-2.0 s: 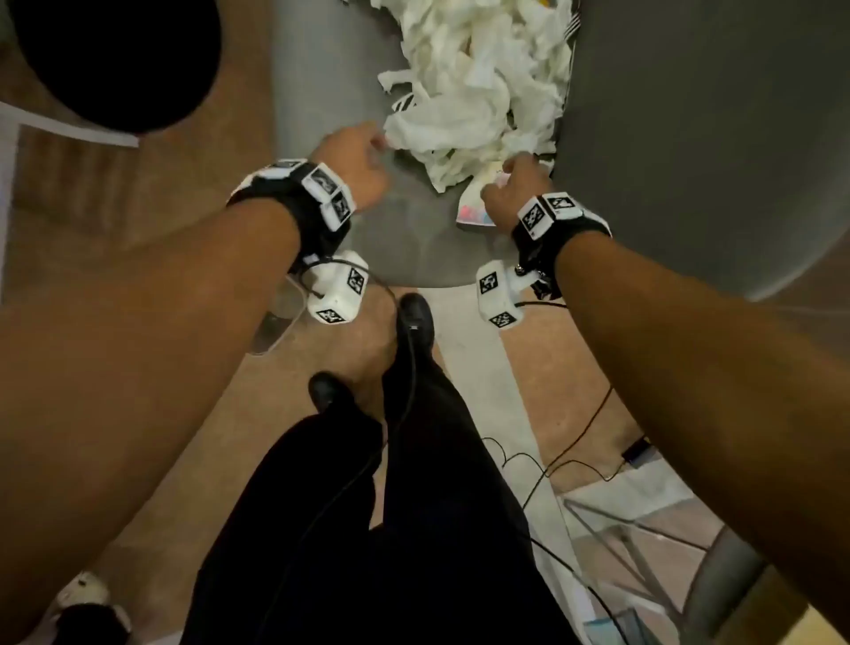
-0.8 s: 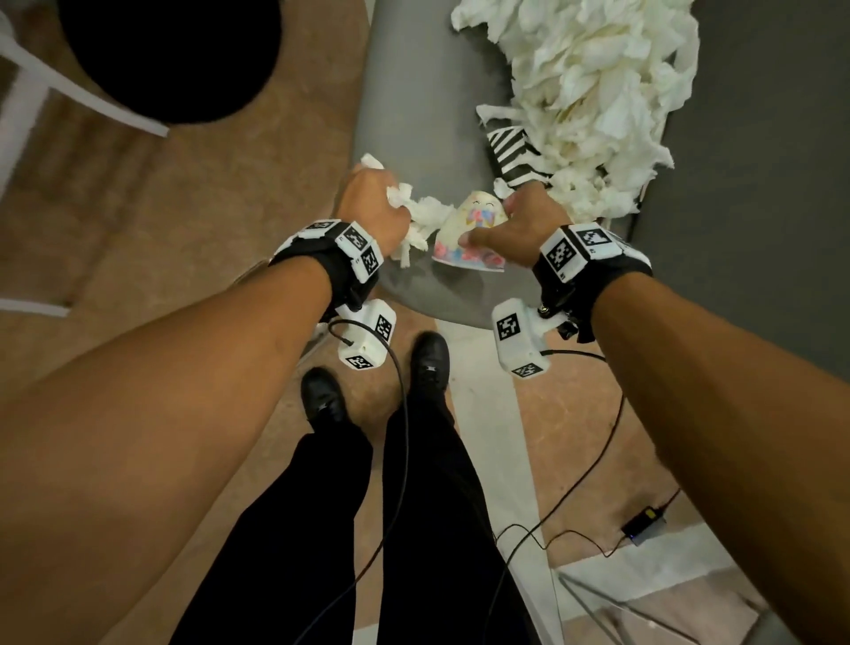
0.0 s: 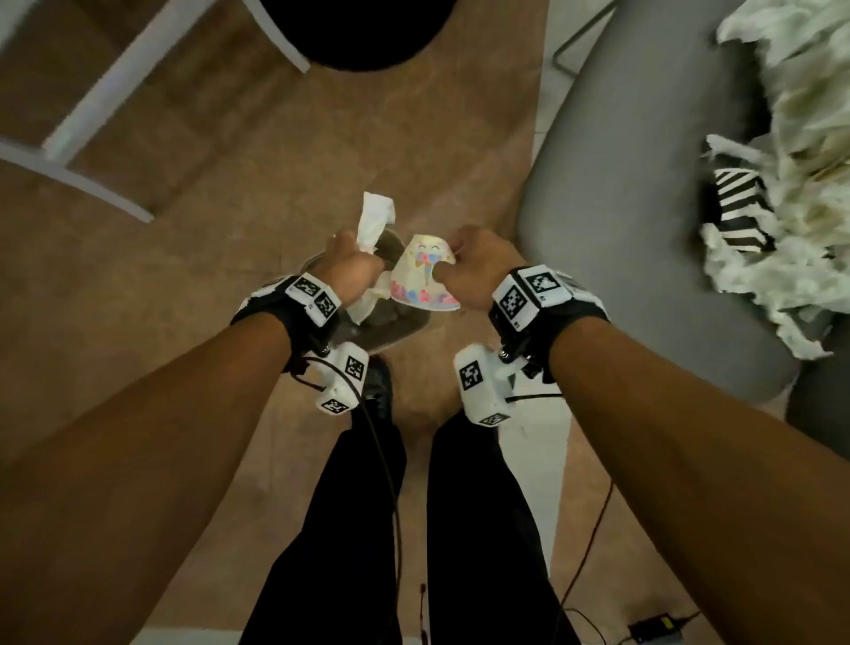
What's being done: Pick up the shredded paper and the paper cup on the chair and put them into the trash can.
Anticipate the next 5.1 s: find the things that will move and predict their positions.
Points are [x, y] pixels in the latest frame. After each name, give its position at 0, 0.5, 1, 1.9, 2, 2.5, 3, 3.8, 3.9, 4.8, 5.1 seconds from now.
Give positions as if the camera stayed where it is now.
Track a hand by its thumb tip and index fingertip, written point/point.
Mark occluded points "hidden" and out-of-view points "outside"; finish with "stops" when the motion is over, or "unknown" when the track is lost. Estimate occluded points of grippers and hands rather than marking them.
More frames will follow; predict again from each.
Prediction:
black-and-white striped paper cup: [740, 209] [740, 209] [740, 209] [729, 218] [690, 216] [599, 167] [596, 170] [322, 245] [327, 262] hidden hidden
bunch of shredded white paper: [373, 239] [366, 284] hidden hidden hidden hidden hidden hidden hidden hidden hidden
bunch of shredded white paper: hidden hidden hidden hidden hidden [710, 224] [701, 213] [366, 279] [365, 291] hidden hidden
left hand: [387, 272]/[369, 253] [364, 299]/[348, 260] [529, 166]/[536, 143] [689, 213]/[715, 195] [653, 212]/[677, 194] [568, 187]/[569, 166] [562, 193]/[563, 180] [319, 273]/[311, 262] [326, 289]/[320, 272] [510, 177]/[518, 176] [746, 264]/[744, 262]
right hand: [434, 266]/[446, 254] [382, 306]/[396, 292] [593, 218]/[587, 222] [746, 268]/[789, 241] [738, 269]/[750, 249] [622, 259]/[611, 252] [691, 245]/[693, 221] [360, 256]/[357, 250] [359, 270]/[356, 264] [563, 219]/[556, 215] [784, 304]/[771, 288]

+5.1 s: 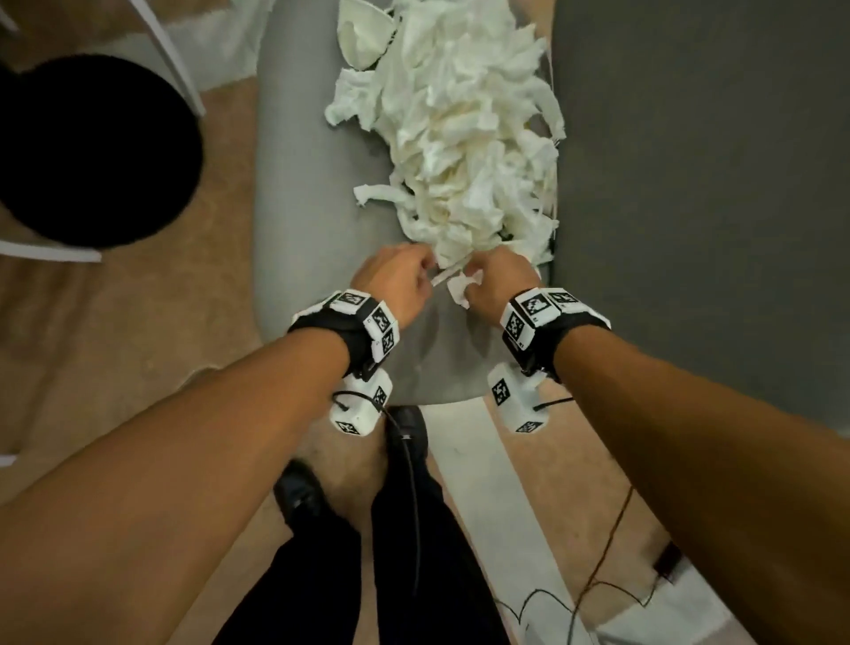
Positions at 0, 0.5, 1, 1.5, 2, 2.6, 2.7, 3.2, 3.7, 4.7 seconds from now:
bunch of shredded white paper: [460, 282] [458, 289] [359, 291] [227, 342] [160, 458] [183, 441] [190, 438] hidden hidden hidden
bunch of shredded white paper: hidden hidden hidden [407, 256] [407, 256] [407, 256] [407, 256] [390, 254] [423, 268] [288, 313]
left hand: [423, 277]/[429, 272] [417, 283]/[429, 265] [322, 319]/[304, 320] [205, 365]/[217, 356] [139, 466]/[137, 468] [152, 435]/[166, 433] [152, 410]/[165, 414] [371, 276]/[361, 225] [412, 264]/[424, 215] [267, 335]/[276, 326]
right hand: [472, 288]/[467, 277] [480, 298]/[468, 282] [345, 337]/[331, 330] [219, 362]/[202, 360] [150, 453]/[143, 450] [191, 420]/[193, 406] [190, 395]/[192, 393] [393, 253]/[395, 232] [432, 278]/[424, 259] [282, 341]/[284, 310]

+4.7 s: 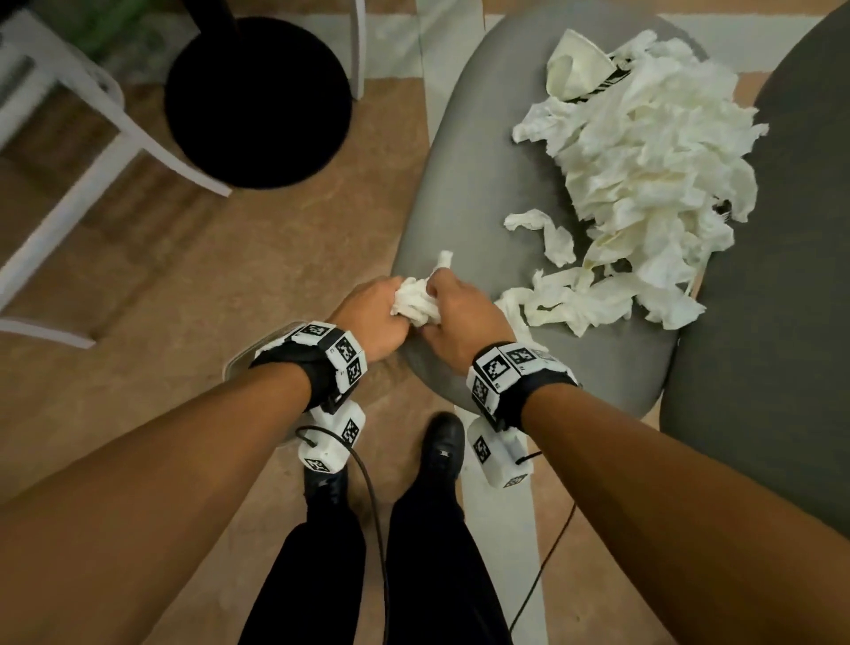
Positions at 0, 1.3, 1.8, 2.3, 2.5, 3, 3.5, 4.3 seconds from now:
bunch of shredded white paper: [417, 298] [295, 378] hidden hidden hidden hidden hidden hidden
bunch of shredded white paper: [564, 295] [564, 295] [564, 295] [583, 289] [557, 292] [521, 300] [352, 307] [275, 376]
left hand: [409, 312]/[416, 307] [260, 386]/[262, 365] [378, 273]/[386, 263] [548, 338]/[574, 259] [538, 316]/[556, 229] [510, 301]/[518, 298] [362, 299]/[358, 290] [259, 375]/[266, 362]
right hand: [422, 323]/[430, 295] [296, 387]/[305, 352] [401, 302]/[399, 300] [565, 330]/[579, 302] [542, 324]/[545, 314] [505, 318]/[506, 311] [353, 320]/[357, 318] [287, 385]/[304, 367]

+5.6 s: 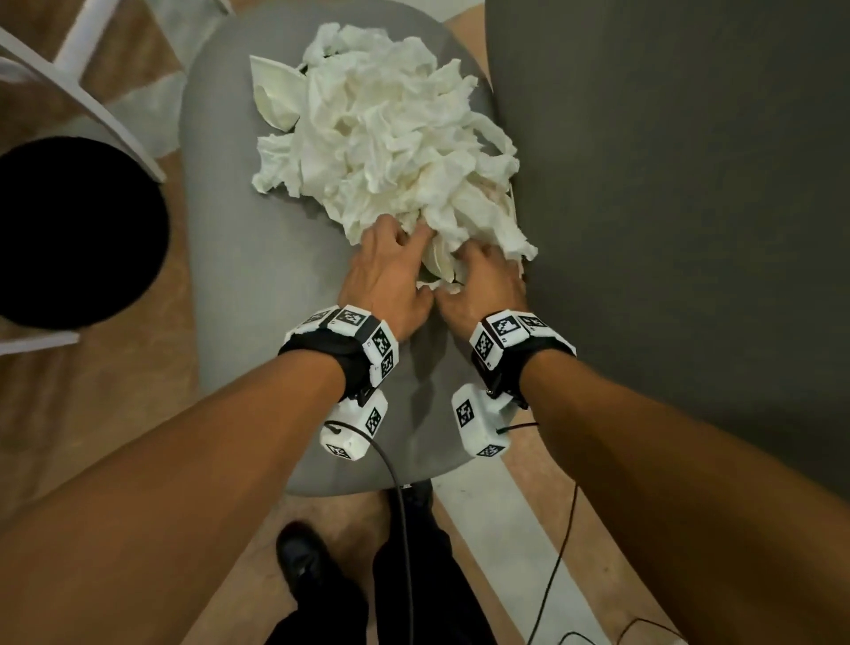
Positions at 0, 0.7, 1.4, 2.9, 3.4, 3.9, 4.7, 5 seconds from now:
flattened white paper cup: [442, 259] [442, 259] [271, 346] outside hidden hidden hidden hidden
bunch of shredded white paper: hidden hidden [287, 312] [110, 576] [162, 543] hidden hidden hidden
bunch of shredded white paper: hidden hidden hidden [312, 330] [312, 330] [312, 330] [342, 319] [317, 334]
left hand: [420, 289]/[425, 235] [354, 220]/[361, 213] [270, 321]/[280, 308] [81, 540]/[107, 545] [149, 558]/[124, 522] [122, 455]/[133, 433] [294, 344]/[308, 323] [284, 360]/[267, 379]
right hand: [441, 287]/[458, 256] [383, 284]/[431, 254] [337, 324]/[367, 347] [115, 533]/[128, 506] [175, 551]/[187, 518] [153, 471]/[154, 467] [344, 343]/[375, 288] [351, 347]/[347, 316]

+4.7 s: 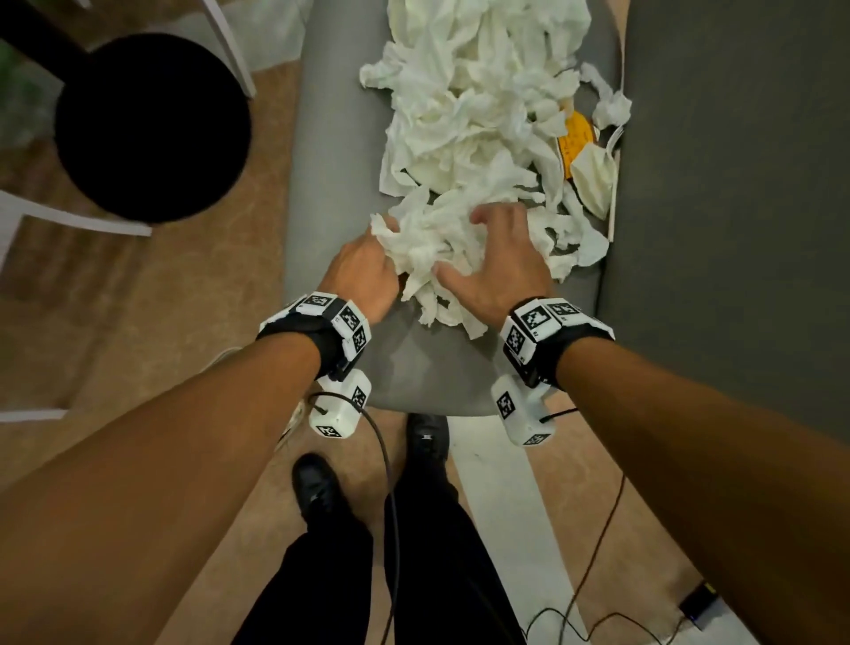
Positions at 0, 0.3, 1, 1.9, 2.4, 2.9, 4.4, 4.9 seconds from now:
bunch of shredded white paper: [432, 246] [406, 255] [347, 254] [173, 379] [229, 407] [207, 419] hidden hidden
bunch of shredded white paper: hidden hidden [390, 305] [390, 305] [390, 305] [390, 305] [404, 279] [326, 292]
left hand: [385, 259]/[399, 244] [374, 271]/[357, 284] [322, 284]/[313, 287] [191, 391]/[181, 385] [237, 427]/[220, 414] [183, 351]/[182, 347] [394, 288]/[395, 284] [309, 300]/[315, 280]
right hand: [437, 265]/[474, 220] [439, 272]/[438, 244] [387, 240]/[382, 217] [174, 379]/[177, 381] [234, 431]/[243, 395] [224, 365]/[217, 358] [411, 294]/[415, 266] [366, 296]/[379, 283]

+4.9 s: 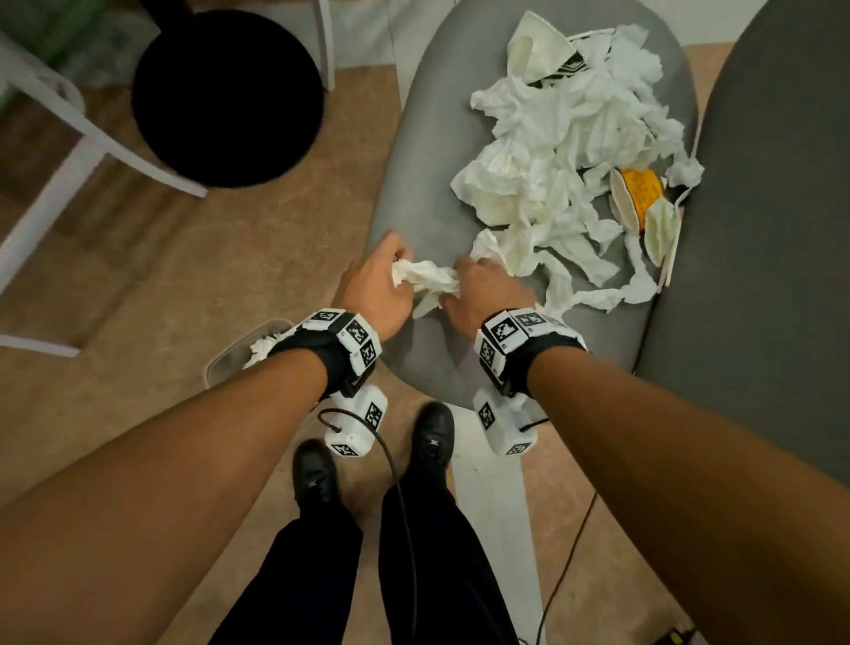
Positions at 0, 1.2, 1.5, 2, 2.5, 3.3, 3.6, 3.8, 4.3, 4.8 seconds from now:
bunch of shredded white paper: [432, 279] [203, 376] [241, 387] [154, 379] stops
small white paper scrap: hidden hidden [239, 330] [239, 330] [239, 330] [285, 307] [232, 317] [208, 350] hidden hidden
small gray trash can: [250, 356] [250, 356] [250, 356] [268, 381] [177, 370] [170, 358] [211, 371] [252, 380] [316, 371] [308, 382]
left hand: [400, 284]/[410, 267] [191, 373]/[206, 370] [237, 399]/[225, 374] [232, 402]/[216, 393] [148, 414]/[144, 412] [128, 385]/[124, 372] [168, 394]/[162, 383] [213, 392]/[214, 378] [277, 380]/[271, 367] [297, 276]/[302, 258]
right hand: [449, 291]/[460, 282] [216, 400]/[224, 390] [277, 396]/[285, 381] [274, 382]/[275, 353] [239, 323]/[230, 312] [282, 333]/[291, 315] [234, 298]/[245, 300] [228, 349]/[233, 350] [314, 394]/[311, 372] [322, 316]/[313, 311]

